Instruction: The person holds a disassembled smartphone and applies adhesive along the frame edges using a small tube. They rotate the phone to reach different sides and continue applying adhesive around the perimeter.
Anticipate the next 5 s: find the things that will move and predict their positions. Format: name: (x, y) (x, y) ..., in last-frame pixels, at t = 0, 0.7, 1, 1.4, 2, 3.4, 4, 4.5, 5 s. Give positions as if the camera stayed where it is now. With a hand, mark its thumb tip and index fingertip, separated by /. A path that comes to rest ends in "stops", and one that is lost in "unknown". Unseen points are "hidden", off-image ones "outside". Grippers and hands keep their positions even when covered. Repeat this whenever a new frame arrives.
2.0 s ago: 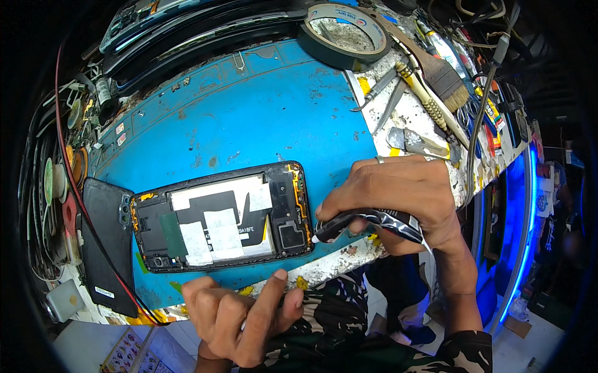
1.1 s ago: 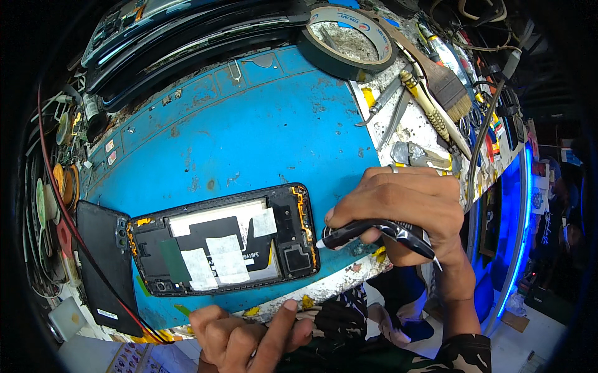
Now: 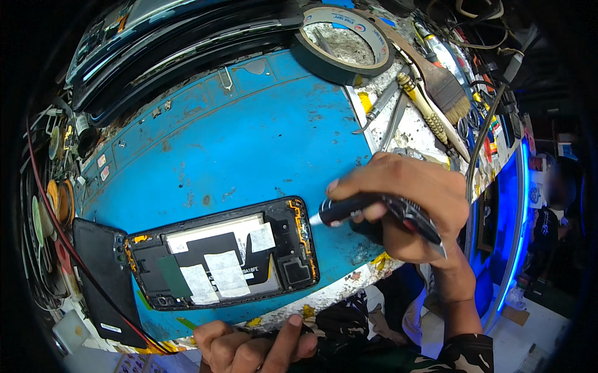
opened smartphone with exposed battery: (222, 257) (222, 257) (222, 257) (225, 256) (214, 245) (251, 245) (247, 235) (249, 227) (237, 220)
black adhesive tube with white nozzle: (378, 205) (394, 152) (377, 154) (359, 193) (327, 363) (464, 218) (392, 202) (377, 184) (357, 191)
small white tube cap: hidden (253, 359) outside outside hidden (196, 281) (174, 279) (165, 251) (147, 250)
left hand: (293, 332)/(284, 318) (306, 333)/(288, 322) outside/(120, 335) outside/(91, 300) unknown
right hand: (347, 202)/(341, 187) (395, 144)/(359, 110) (370, 149)/(341, 119) (356, 201)/(322, 169) (318, 354)/(305, 363) (410, 210)/(454, 154) (349, 206)/(368, 161) (340, 230)/(333, 214) (330, 236)/(320, 227)

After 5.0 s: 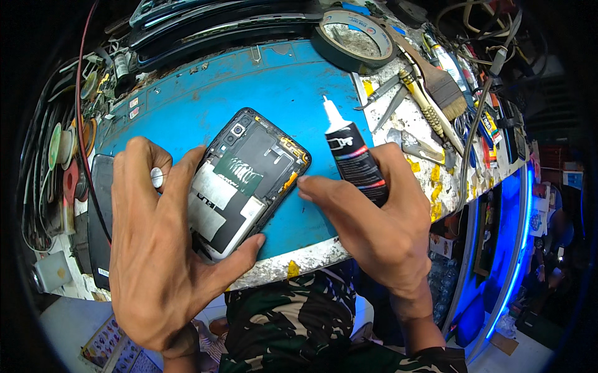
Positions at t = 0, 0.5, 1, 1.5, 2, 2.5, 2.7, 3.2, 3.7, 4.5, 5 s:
opened smartphone with exposed battery: (243, 183) (244, 182) (169, 171) (132, 163) (249, 165) (258, 166) (253, 172) (253, 172) (255, 186) stops
black adhesive tube with white nozzle: (354, 159) (342, 137) (439, 201) (280, 298) (473, 250) (436, 270) (444, 283) (355, 130) (295, 96) (295, 75) (245, 99)
small white tube cap: (157, 177) (160, 177) (85, 179) (43, 186) (175, 137) (205, 125) (181, 144) (118, 197) (118, 210) (119, 211) (121, 206)
left hand: (234, 246)/(197, 154) (235, 241)/(197, 154) (193, 233)/(137, 136) (163, 234)/(98, 125) (244, 222)/(229, 112) (251, 218)/(245, 117) (243, 239)/(228, 116) (198, 266)/(160, 159) (194, 274)/(156, 181) (192, 271)/(157, 180) (190, 267)/(159, 180)
right hand: (327, 201)/(317, 183) (325, 188)/(326, 172) (381, 230)/(405, 232) (313, 348)/(263, 304) (478, 301)/(480, 244) (479, 319)/(464, 294) (487, 299)/(467, 275) (336, 192)/(311, 168) (303, 210)/(255, 135) (288, 202)/(241, 105) (276, 224)/(213, 135)

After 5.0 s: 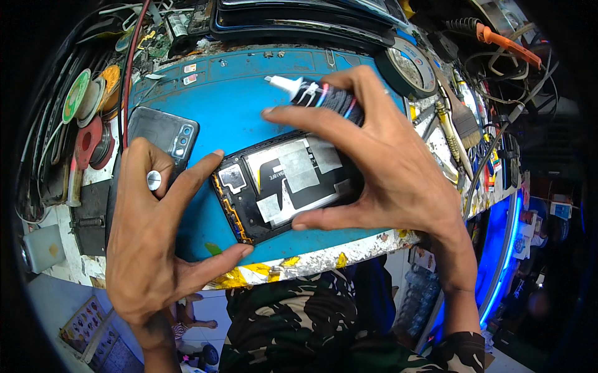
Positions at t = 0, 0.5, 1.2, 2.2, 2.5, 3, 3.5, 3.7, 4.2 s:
black adhesive tube with white nozzle: (325, 99) (347, 91) (309, 102) (309, 103) (317, 100) (385, 126) (480, 229) (480, 258) (439, 262)
small white tube cap: (153, 180) (155, 175) (155, 175) (152, 177) (152, 176) (149, 179) (169, 218) (175, 233) (190, 268)
left hand: (224, 256)/(209, 158) (224, 252)/(208, 156) (221, 249)/(212, 154) (223, 252)/(208, 157) (224, 249)/(207, 155) (229, 247)/(209, 157) (266, 275)/(247, 168) (320, 322)/(327, 223) (277, 282)/(255, 217)
right hand: (325, 218)/(293, 124) (317, 205)/(292, 106) (308, 224)/(280, 121) (302, 223)/(286, 109) (299, 223)/(287, 111) (337, 218)/(361, 123) (449, 268)/(484, 189) (481, 295)/(485, 221) (442, 269)/(415, 231)

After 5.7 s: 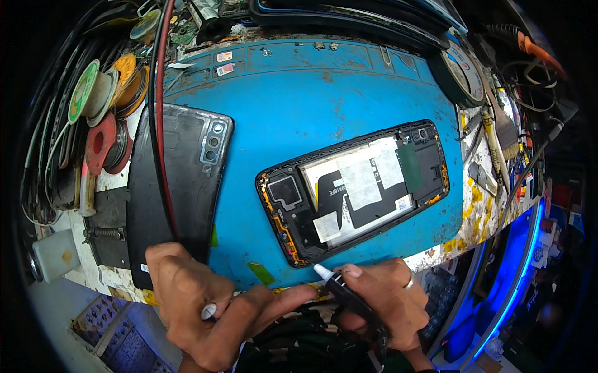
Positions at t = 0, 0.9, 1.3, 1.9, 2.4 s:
black adhesive tube with white nozzle: (355, 302) (363, 299) (370, 294) (386, 285) (391, 280)
small white tube cap: (208, 311) (203, 308) (201, 307) (196, 306) (190, 305)
left hand: (290, 291)/(234, 287) (309, 292)/(248, 296) (299, 299)/(242, 300) (296, 294)/(242, 294) (279, 286)/(229, 285)
right hand: (323, 309)/(339, 269) (331, 303)/(356, 259) (337, 299)/(364, 256) (348, 291)/(378, 249) (354, 284)/(385, 245)

